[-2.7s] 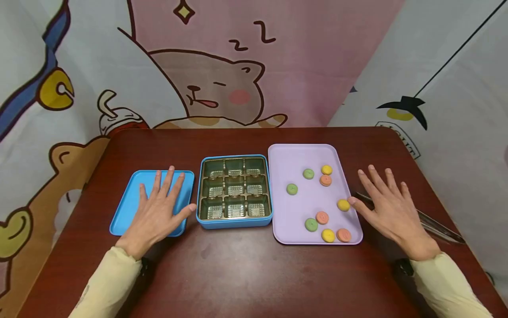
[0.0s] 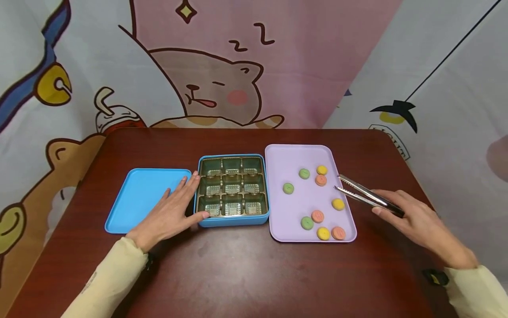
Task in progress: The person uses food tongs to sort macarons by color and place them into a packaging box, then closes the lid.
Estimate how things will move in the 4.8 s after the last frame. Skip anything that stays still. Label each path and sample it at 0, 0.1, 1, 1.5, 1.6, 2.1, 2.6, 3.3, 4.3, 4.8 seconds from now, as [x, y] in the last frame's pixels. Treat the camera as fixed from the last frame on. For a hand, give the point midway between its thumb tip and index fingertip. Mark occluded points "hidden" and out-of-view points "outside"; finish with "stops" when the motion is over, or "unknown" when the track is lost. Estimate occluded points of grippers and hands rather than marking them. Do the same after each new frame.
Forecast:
metal food tongs: [381, 202] [377, 205] [363, 223] [358, 216] [358, 214] [357, 214] [356, 213] [335, 206] [282, 200] [265, 201]
green macaron: [307, 223] [307, 223] [307, 223] [305, 217] [305, 214] [305, 213] [305, 213] [284, 202] [233, 201] [216, 204]
right hand: [381, 203] [379, 206] [361, 227] [357, 220] [356, 219] [355, 217] [354, 218] [334, 210] [283, 203] [265, 204]

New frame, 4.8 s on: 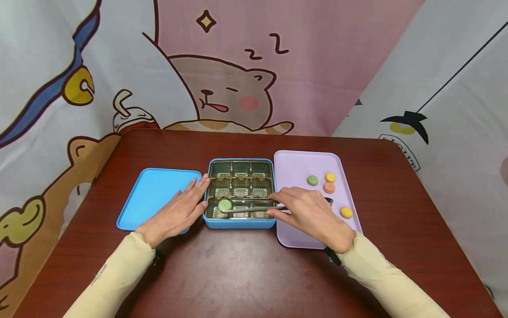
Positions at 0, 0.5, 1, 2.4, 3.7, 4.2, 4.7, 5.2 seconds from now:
metal food tongs: [275, 204] [269, 203] [267, 204] [343, 204] [344, 205] [345, 206] [343, 202] [328, 196]
green macaron: [296, 193] [296, 193] [296, 193] [296, 193] [296, 195] [297, 194] [292, 188] [276, 181]
right hand: [274, 207] [267, 205] [264, 205] [344, 208] [345, 210] [345, 211] [343, 207] [326, 197]

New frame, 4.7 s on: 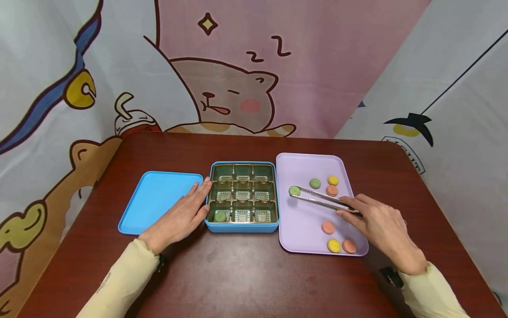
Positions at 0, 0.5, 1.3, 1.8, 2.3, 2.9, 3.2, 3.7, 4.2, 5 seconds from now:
metal food tongs: [346, 206] [331, 199] [286, 190] [273, 187] [269, 187] [270, 189] [277, 189] [312, 187] [345, 189] [361, 196]
green macaron: [294, 191] [278, 184] [236, 185] [224, 186] [222, 188] [223, 196] stops
right hand: [346, 210] [329, 201] [287, 194] [273, 189] [267, 188] [268, 191] [279, 192] [315, 192] [348, 194] [364, 200]

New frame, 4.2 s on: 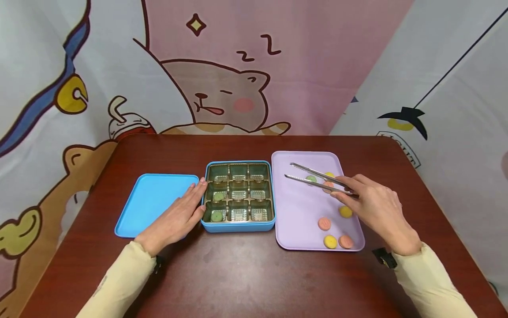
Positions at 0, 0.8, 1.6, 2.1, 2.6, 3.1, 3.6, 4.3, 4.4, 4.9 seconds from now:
metal food tongs: [338, 185] [355, 192] [355, 195] [353, 195] [353, 196] [346, 193] [324, 183] [294, 175] [292, 174] [279, 171]
green macaron: [311, 179] [311, 179] [308, 183] [308, 183] [305, 183] [296, 178] [274, 173] [243, 169] [241, 169] [230, 168]
right hand: [341, 190] [358, 196] [357, 200] [355, 200] [354, 200] [348, 198] [325, 189] [294, 180] [292, 178] [279, 176]

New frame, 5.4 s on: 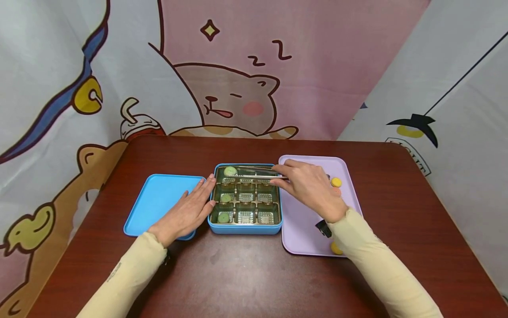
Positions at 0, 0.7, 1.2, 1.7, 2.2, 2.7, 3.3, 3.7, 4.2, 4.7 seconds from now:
metal food tongs: [278, 173] [272, 174] [270, 173] [277, 172] [299, 177] [328, 182] [369, 192] [383, 203] [386, 213] [382, 212]
right hand: [276, 177] [271, 176] [268, 175] [276, 175] [298, 180] [330, 182] [373, 196] [389, 208] [392, 218] [386, 217]

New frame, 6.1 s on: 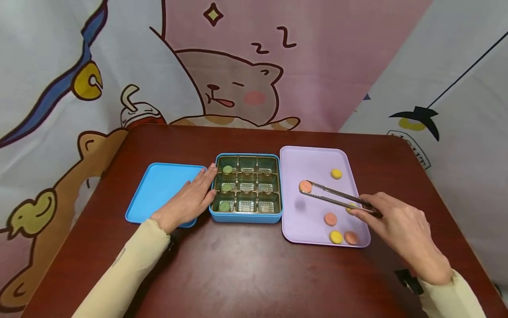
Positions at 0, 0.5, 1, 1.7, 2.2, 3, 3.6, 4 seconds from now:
metal food tongs: [360, 205] [324, 204] [302, 200] [295, 199] [298, 200] [349, 203] [382, 215] [393, 225]
pink macaron: [306, 186] [267, 196] [249, 200] [246, 207] stops
right hand: [363, 210] [324, 208] [302, 204] [295, 203] [302, 203] [351, 211] [381, 221] [393, 230]

